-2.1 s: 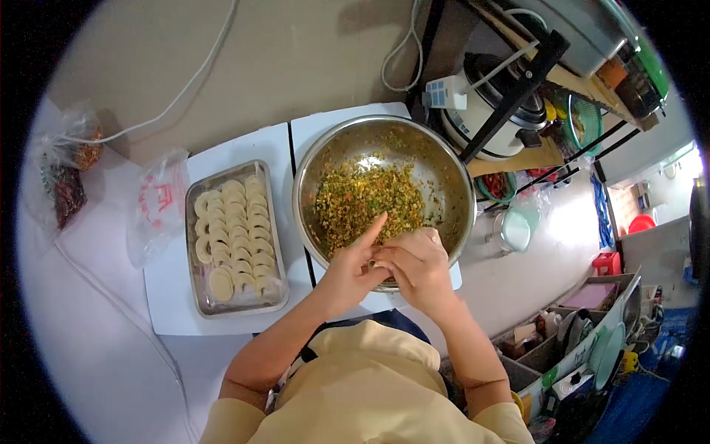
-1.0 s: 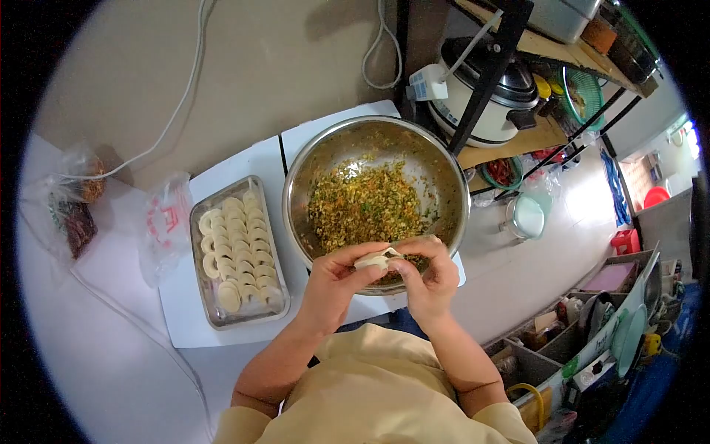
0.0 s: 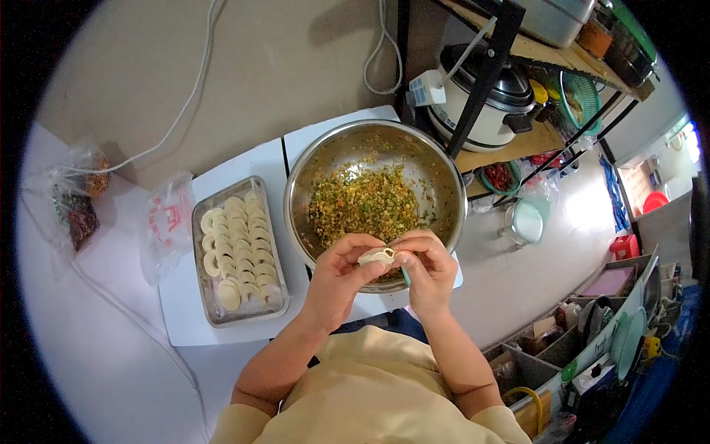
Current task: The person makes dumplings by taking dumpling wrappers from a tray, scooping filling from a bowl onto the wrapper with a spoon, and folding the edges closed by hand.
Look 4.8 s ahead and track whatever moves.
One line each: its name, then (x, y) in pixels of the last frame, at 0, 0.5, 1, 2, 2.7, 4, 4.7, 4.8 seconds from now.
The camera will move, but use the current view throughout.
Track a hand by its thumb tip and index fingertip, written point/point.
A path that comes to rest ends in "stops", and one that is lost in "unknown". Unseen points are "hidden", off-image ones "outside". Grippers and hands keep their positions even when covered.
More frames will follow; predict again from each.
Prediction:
folded dumpling: (377, 256) (380, 261) (380, 264) (373, 258) (367, 255) (376, 277) (367, 260) (360, 259)
left hand: (380, 267)/(378, 246) (385, 268)/(382, 249) (388, 273)/(388, 252) (378, 267)/(381, 252) (373, 260)/(375, 241) (373, 265)/(389, 269) (360, 265)/(371, 262) (355, 265)/(367, 258)
right hand: (394, 257)/(394, 241) (395, 256)/(393, 246) (392, 257)/(391, 248) (388, 253)/(387, 240) (375, 256)/(372, 240) (375, 255)/(372, 245) (373, 244)/(360, 235) (367, 246)/(353, 239)

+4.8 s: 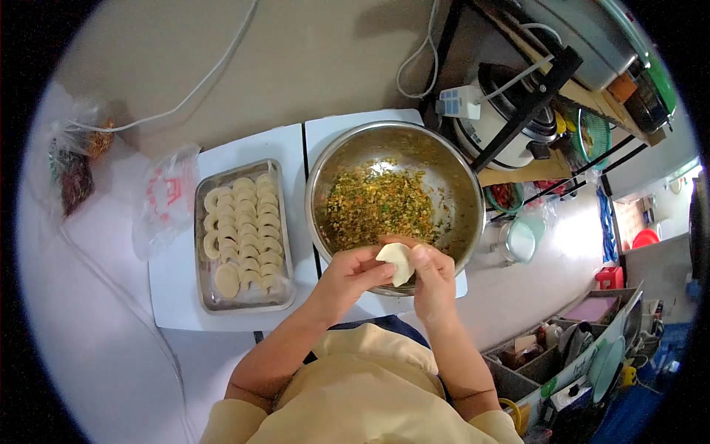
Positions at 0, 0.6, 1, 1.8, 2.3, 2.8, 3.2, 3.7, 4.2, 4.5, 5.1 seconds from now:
folded dumpling: (396, 263) (413, 245) (387, 250) (334, 269) (287, 277) (247, 289) (252, 288) stops
left hand: (390, 268)/(399, 262) (388, 257)/(392, 230) (396, 265)/(401, 254) (319, 275)/(333, 247) (288, 285)/(286, 262) (245, 293)/(243, 281) (248, 294)/(243, 283) (235, 287)/(228, 275) (220, 281)/(215, 271) (217, 281)/(213, 275) (219, 283)/(215, 278)
right hand: (407, 251)/(392, 242) (429, 232)/(413, 231) (405, 245)/(390, 240) (351, 269)/(351, 274) (287, 278)/(280, 268) (297, 294)/(290, 271) (312, 295)/(307, 278) (323, 297)/(318, 285) (393, 280)/(390, 268) (429, 273)/(424, 259) (464, 269)/(461, 259)

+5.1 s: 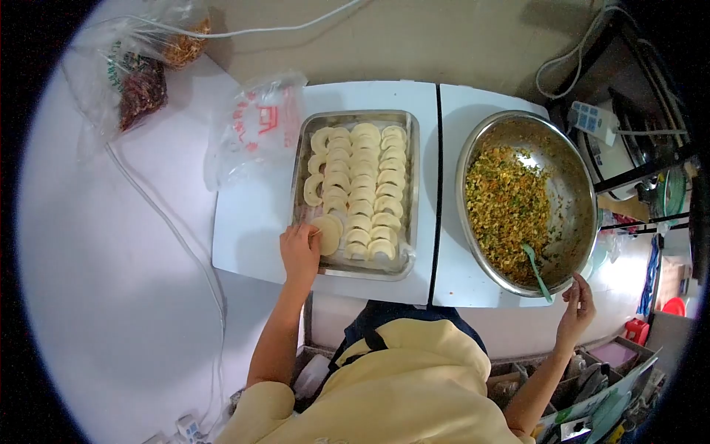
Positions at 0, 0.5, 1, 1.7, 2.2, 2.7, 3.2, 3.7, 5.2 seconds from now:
round dumpling wrapper: (326, 234) (321, 243) (396, 244) (347, 255) (385, 227) (385, 220) stops
stack of dumpling wrappers: (326, 236) (326, 236) (326, 236) (326, 236) (326, 236) (328, 234) (338, 233) (335, 239) (335, 180)
left hand: (316, 236)/(313, 229) (302, 243)/(304, 242) (385, 225)/(399, 220) (336, 242)/(349, 236) (378, 223)/(378, 213) (324, 239)/(318, 215) (318, 230)/(333, 223) (315, 230)/(340, 225) (327, 170)/(329, 160)
right hand: (576, 285)/(575, 274) (549, 302)/(553, 272) (545, 287)/(550, 274) (527, 300)/(539, 274) (495, 283)/(509, 256) (426, 299)/(428, 277) (358, 260)/(360, 236) (331, 259)/(323, 250) (372, 236)/(373, 230)

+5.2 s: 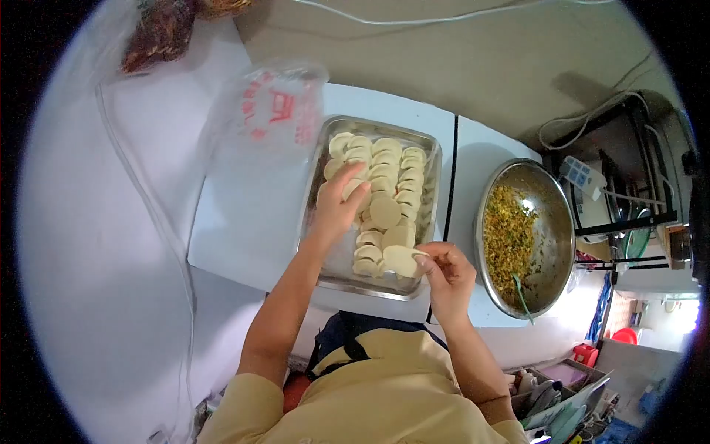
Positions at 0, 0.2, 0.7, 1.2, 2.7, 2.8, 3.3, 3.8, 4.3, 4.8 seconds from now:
mint green plastic spoon: (522, 297) (522, 297) (522, 297) (522, 297) (552, 300) (550, 300) (544, 304) (547, 307) (547, 301) (558, 309)
round dumpling wrapper: (403, 261) (399, 247) (402, 267) (408, 284) (424, 207) stops
round dumpling wrapper: hidden hidden (398, 276) (336, 249) (507, 292) (505, 288) (505, 278) (502, 279) (502, 283) (534, 280)
left hand: (363, 182)/(361, 170) (384, 222)/(416, 223) (383, 246)/(415, 240) (327, 240)/(348, 235) (510, 281)/(508, 282) (507, 280)/(505, 278) (510, 272)/(506, 265) (508, 275)/(506, 269) (506, 281)/(504, 272) (531, 279)/(537, 271)
right hand: (417, 260)/(419, 254) (419, 251)/(423, 241) (408, 272)/(410, 263) (417, 274)/(417, 265) (553, 313)/(551, 309) (551, 312)/(548, 307) (547, 311)/(541, 307) (555, 311)/(544, 311) (562, 311)/(551, 310) (546, 334)/(549, 324)

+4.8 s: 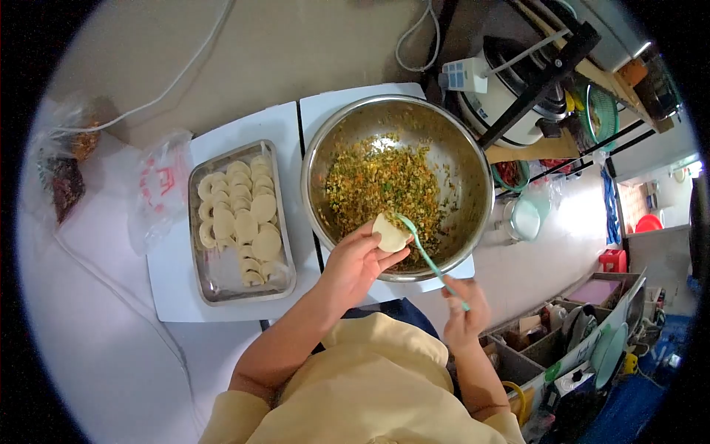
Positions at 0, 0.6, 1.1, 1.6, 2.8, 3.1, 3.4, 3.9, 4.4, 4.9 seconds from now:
mint green plastic spoon: (429, 261) (409, 248) (418, 255) (426, 245) stops
round dumpling wrapper: (390, 233) (389, 216) (379, 207) (382, 228) (404, 272) (405, 276) (406, 278) (409, 272) stops
left hand: (380, 234)/(396, 220) (380, 230)/(392, 201) (365, 221)/(383, 190) (372, 267)/(385, 204) (405, 298)/(414, 245) (404, 300)/(415, 249) (404, 299)/(415, 253) (394, 282)/(409, 258) (397, 279)/(414, 259) (402, 270)/(407, 253)
right hand: (445, 295)/(446, 280) (426, 299)/(420, 280) (440, 310)/(435, 294) (440, 271)/(438, 261) (413, 292)/(416, 276) (412, 287)/(418, 262) (412, 289)/(417, 271) (408, 285)/(425, 264) (427, 271)/(429, 259) (429, 267)/(430, 248)

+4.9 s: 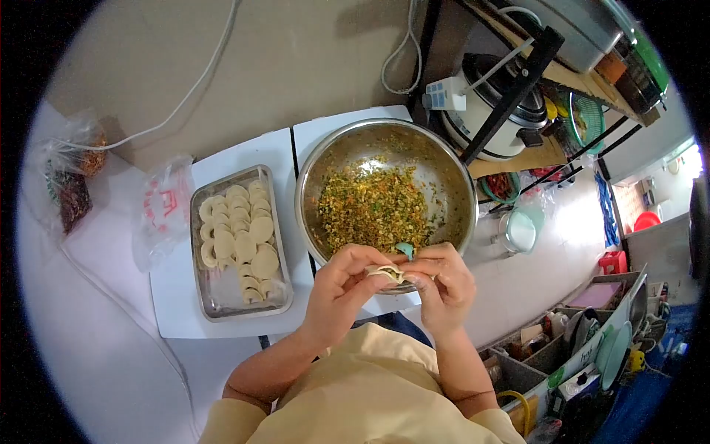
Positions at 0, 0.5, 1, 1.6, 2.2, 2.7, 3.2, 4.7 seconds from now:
round dumpling wrapper: (387, 274) (391, 281) (394, 284) (398, 280) (391, 276) (388, 269) (380, 261) (395, 279)
left hand: (382, 277)/(387, 262) (392, 284)/(393, 271) (399, 290)/(393, 276) (401, 288)/(395, 257) (404, 280)/(402, 242) (390, 277)/(398, 226) (394, 270)/(385, 209) (399, 288)/(409, 279)
right hand: (408, 273)/(406, 256) (408, 279)/(412, 264) (409, 284)/(409, 273) (409, 283)/(412, 268) (404, 277)/(402, 263) (395, 272)/(395, 267) (390, 261)/(390, 255) (396, 271)/(393, 263)

